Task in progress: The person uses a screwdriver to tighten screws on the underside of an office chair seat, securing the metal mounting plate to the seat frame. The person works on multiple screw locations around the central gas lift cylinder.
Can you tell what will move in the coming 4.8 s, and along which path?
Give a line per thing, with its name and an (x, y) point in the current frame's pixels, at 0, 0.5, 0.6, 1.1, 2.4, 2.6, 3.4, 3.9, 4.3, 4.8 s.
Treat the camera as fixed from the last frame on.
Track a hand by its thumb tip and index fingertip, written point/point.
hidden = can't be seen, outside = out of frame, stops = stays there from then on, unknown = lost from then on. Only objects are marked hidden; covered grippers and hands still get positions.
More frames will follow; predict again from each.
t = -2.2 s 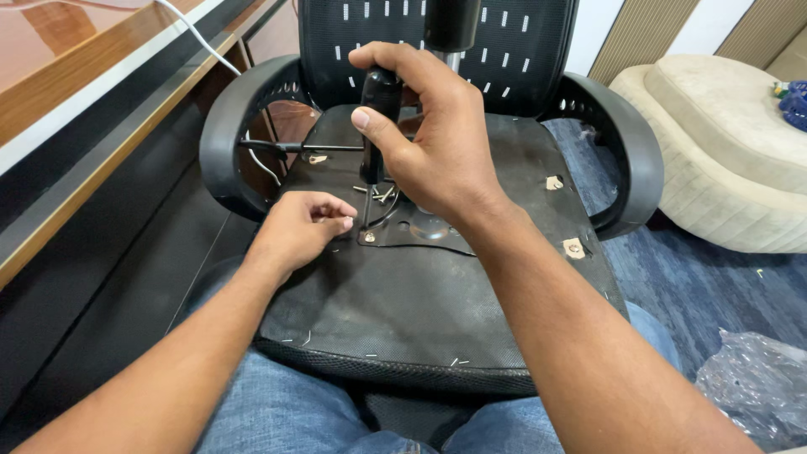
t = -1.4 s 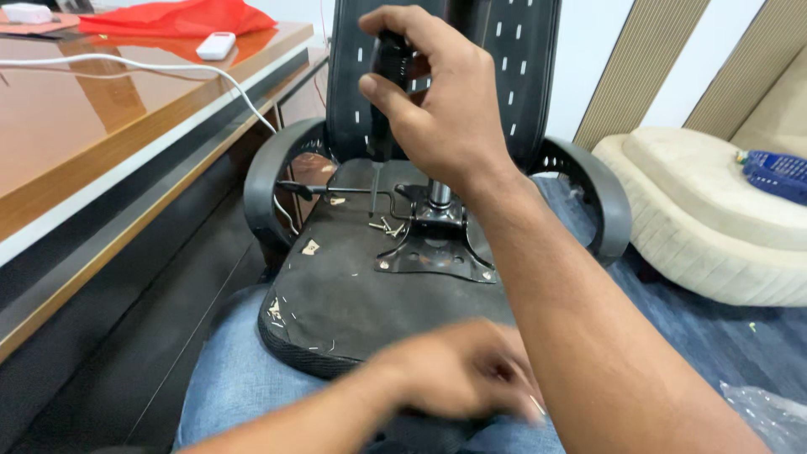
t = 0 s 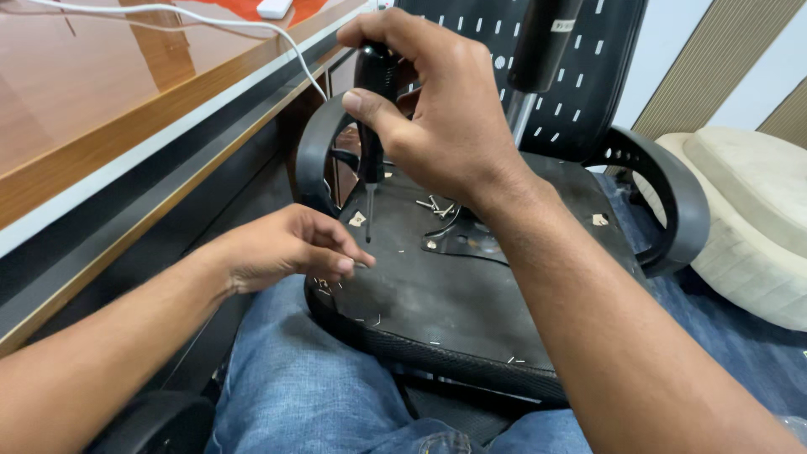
black-handled screwdriver: (372, 149) (339, 182) (333, 189) (321, 195) (316, 198) (315, 199) (316, 195) (316, 198) (316, 199) (325, 195)
small silver screw: (361, 266) (328, 277) (326, 277) (329, 280) (321, 283) (320, 283) (322, 283) (322, 282) (322, 281) hidden
left hand: (352, 270)/(357, 268) (318, 269)/(325, 267) (318, 269)/(324, 267) (323, 289)/(332, 277) (316, 284)/(330, 279) (318, 284)/(330, 279) (319, 285)/(332, 278) (323, 282)/(332, 276) (329, 289)/(331, 278) (335, 287)/(335, 276)
right hand: (350, 99)/(349, 35) (317, 143)/(310, 86) (310, 149)/(303, 91) (296, 156)/(285, 98) (297, 163)/(286, 87) (298, 162)/(287, 88) (299, 160)/(292, 83) (295, 166)/(282, 90) (288, 163)/(285, 102) (310, 147)/(303, 88)

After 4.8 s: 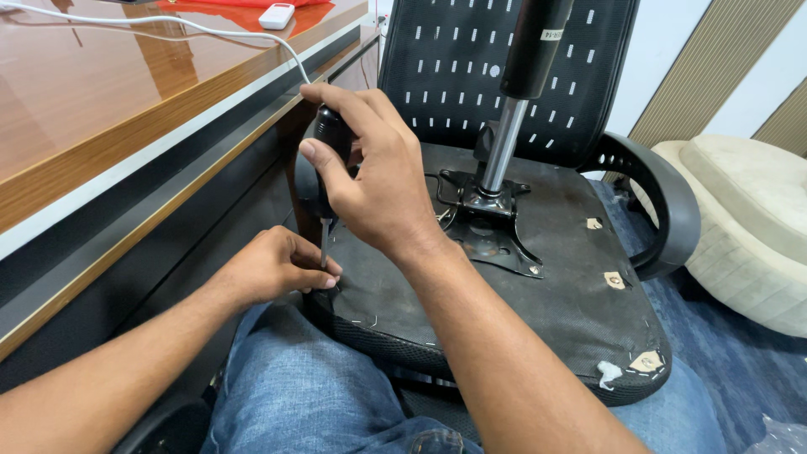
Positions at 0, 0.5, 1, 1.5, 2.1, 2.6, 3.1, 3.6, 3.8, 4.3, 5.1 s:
right hand: (311, 145)/(305, 85) (304, 144)/(308, 87) (304, 146)/(305, 92) (305, 143)/(300, 86) (301, 144)/(291, 77) (298, 147)/(291, 85) (307, 137)/(295, 75) (300, 143)/(290, 75) (292, 148)/(288, 89) (287, 147)/(284, 98) (301, 140)/(289, 81)

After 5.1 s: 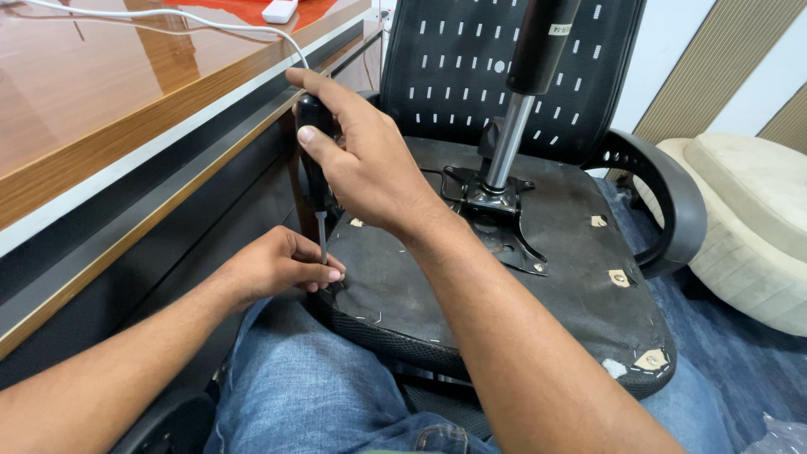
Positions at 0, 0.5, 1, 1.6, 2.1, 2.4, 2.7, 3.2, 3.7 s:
right hand: (304, 133)/(293, 73) (297, 129)/(288, 72) (294, 125)/(287, 74) (290, 140)/(284, 88) (285, 141)/(280, 82) (296, 128)/(289, 74) (291, 137)/(289, 84) (294, 132)/(295, 82) (297, 130)/(292, 78)

